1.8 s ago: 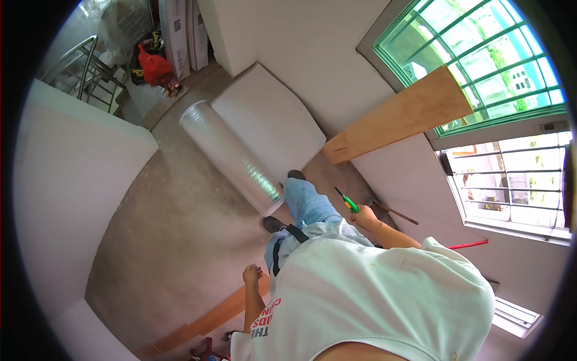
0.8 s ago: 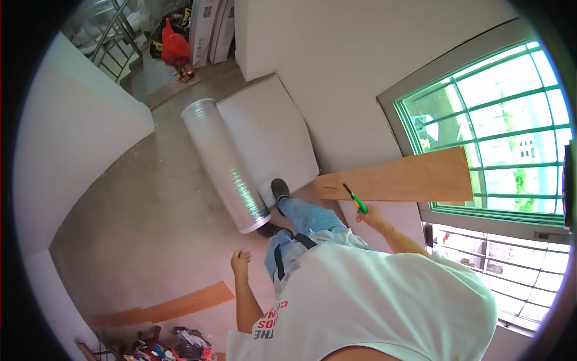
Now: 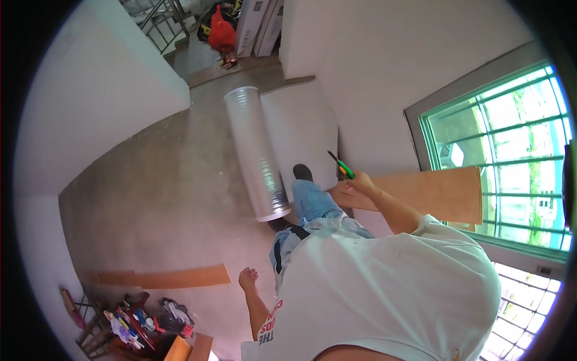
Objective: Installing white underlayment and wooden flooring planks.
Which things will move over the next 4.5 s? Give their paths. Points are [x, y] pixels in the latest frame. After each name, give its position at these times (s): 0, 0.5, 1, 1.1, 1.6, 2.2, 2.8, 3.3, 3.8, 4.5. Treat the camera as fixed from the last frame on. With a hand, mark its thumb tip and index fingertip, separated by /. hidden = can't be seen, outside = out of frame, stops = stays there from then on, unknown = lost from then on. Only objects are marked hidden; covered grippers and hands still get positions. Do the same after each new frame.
green utility knife: [344, 168] [341, 137] [307, 101] [296, 104] [302, 121] [240, 144] [138, 138] [117, 161] [108, 181] [60, 187]
left hand: [248, 268]/[249, 266] [291, 244]/[291, 242] [316, 242]/[316, 240] [319, 239]/[321, 237] [279, 246]/[279, 244] [235, 247]/[237, 245] [162, 251]/[166, 249] [149, 260]/[149, 259] [98, 261]/[100, 259] [83, 252]/[86, 251]
right hand: [347, 181]/[347, 181] [347, 146]/[346, 146] [314, 110]/[315, 111] [305, 112]/[306, 113] [309, 130]/[312, 130] [248, 149]/[252, 146] [142, 143]/[144, 142] [119, 166]/[121, 165] [109, 183]/[110, 181] [61, 190]/[62, 189]

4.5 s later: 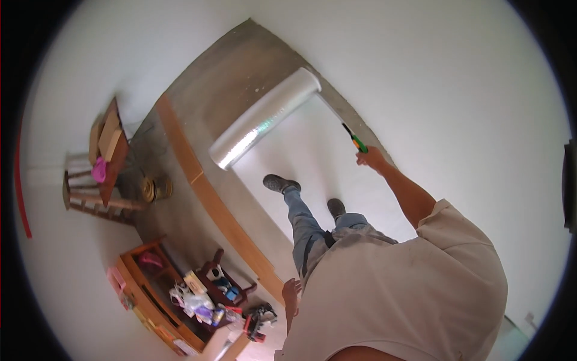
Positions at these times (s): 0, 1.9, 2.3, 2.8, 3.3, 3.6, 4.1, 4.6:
silver and white underlayment roll: [264, 117] [264, 117] [264, 117] [264, 117] [214, 64] [214, 69] stops
green utility knife: [358, 143] [235, 113] [234, 126] [221, 80] [199, 89] [191, 99] stops
left hand: [294, 281]/[294, 277] [141, 128]/[144, 129] [149, 98]/[151, 101] [155, 93]/[157, 93] [174, 82]/[173, 82] [179, 80]/[179, 85] [180, 87]/[178, 90] [175, 91]/[174, 93]
right hand: [357, 154]/[359, 156] [230, 118]/[229, 120] [225, 131]/[226, 134] [214, 82]/[215, 85] [191, 91]/[193, 94] [186, 99]/[188, 102] stops

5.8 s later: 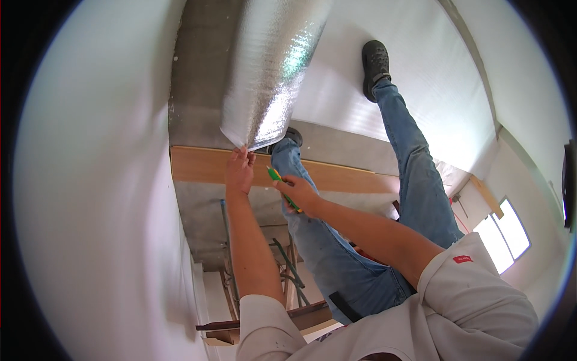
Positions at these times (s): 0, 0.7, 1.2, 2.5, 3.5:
silver and white underlayment roll: [275, 54] [274, 61] [272, 50] [283, 7] [290, 1]
green utility knife: [278, 180] [267, 177] [290, 90] outside hidden
left hand: [243, 149]/[247, 146] [247, 146]/[251, 138] [242, 146]/[244, 140] [251, 51]/[257, 55] [259, 23]/[247, 30]
right hand: [276, 183]/[280, 190] [261, 184]/[267, 190] [282, 99]/[286, 109] outside unknown

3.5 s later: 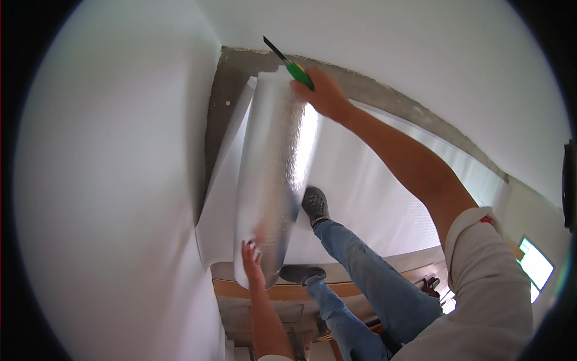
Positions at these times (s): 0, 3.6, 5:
silver and white underlayment roll: [273, 176] [474, 303] [487, 282]
green utility knife: [297, 72] [459, 310] hidden
left hand: [247, 250]/[243, 243] [480, 308]/[481, 307] [490, 290]/[491, 289]
right hand: [294, 86]/[305, 87] [454, 315]/[454, 311] [474, 297]/[472, 296]

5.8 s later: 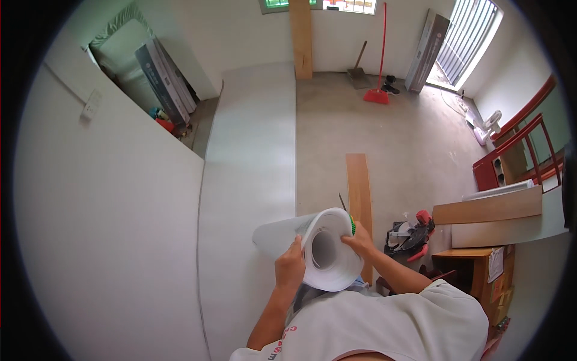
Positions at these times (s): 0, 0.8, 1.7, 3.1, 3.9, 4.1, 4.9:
silver and white underlayment roll: [308, 245] [354, 128] [374, 85] hidden hidden hidden [371, 93]
green utility knife: [352, 223] [390, 118] [412, 77] [316, 52] hidden hidden [274, 59]
left hand: [303, 249]/[298, 236] [325, 107]/[323, 99] [310, 126]/[304, 127] [342, 131]/[344, 136] [312, 127]/[312, 131] [296, 121]/[298, 123] [351, 101]/[353, 102]
right hand: [343, 237]/[349, 226] [379, 128]/[386, 129] [407, 78]/[413, 76] [315, 58]/[316, 58] [307, 60]/[311, 59] [301, 59]/[304, 58] [278, 60]/[278, 60]

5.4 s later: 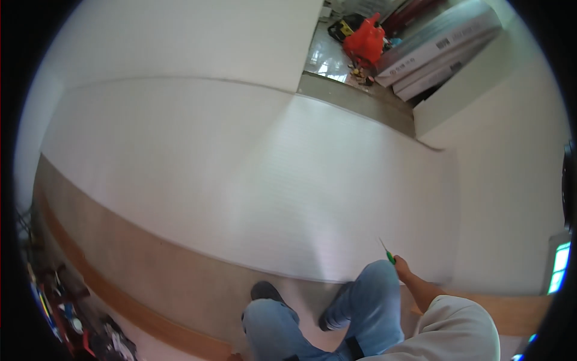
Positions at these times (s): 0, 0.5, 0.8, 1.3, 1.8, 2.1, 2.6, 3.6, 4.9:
green utility knife: [389, 256] hidden hidden hidden hidden hidden [365, 311] [365, 311] hidden
brown wooden flooring plank: [149, 318] [149, 318] [149, 318] [161, 305] [222, 262] [249, 259] [299, 245] [379, 187] [368, 207]
left hand: [241, 358]/[239, 352] [218, 305]/[218, 299] [216, 334]/[216, 329] [226, 305]/[226, 307] [311, 229]/[304, 226] [246, 242]/[238, 230] [273, 234]/[256, 231] [371, 187]/[373, 173] [419, 153]/[427, 152]
right hand: [389, 263]/[394, 261] [363, 291]/[367, 291] [369, 291]/[371, 292] [371, 275]/[371, 277] [309, 258]/[300, 256] [325, 256]/[320, 258] [383, 241]/[379, 245] [403, 207]/[410, 203] [393, 215]/[397, 210]

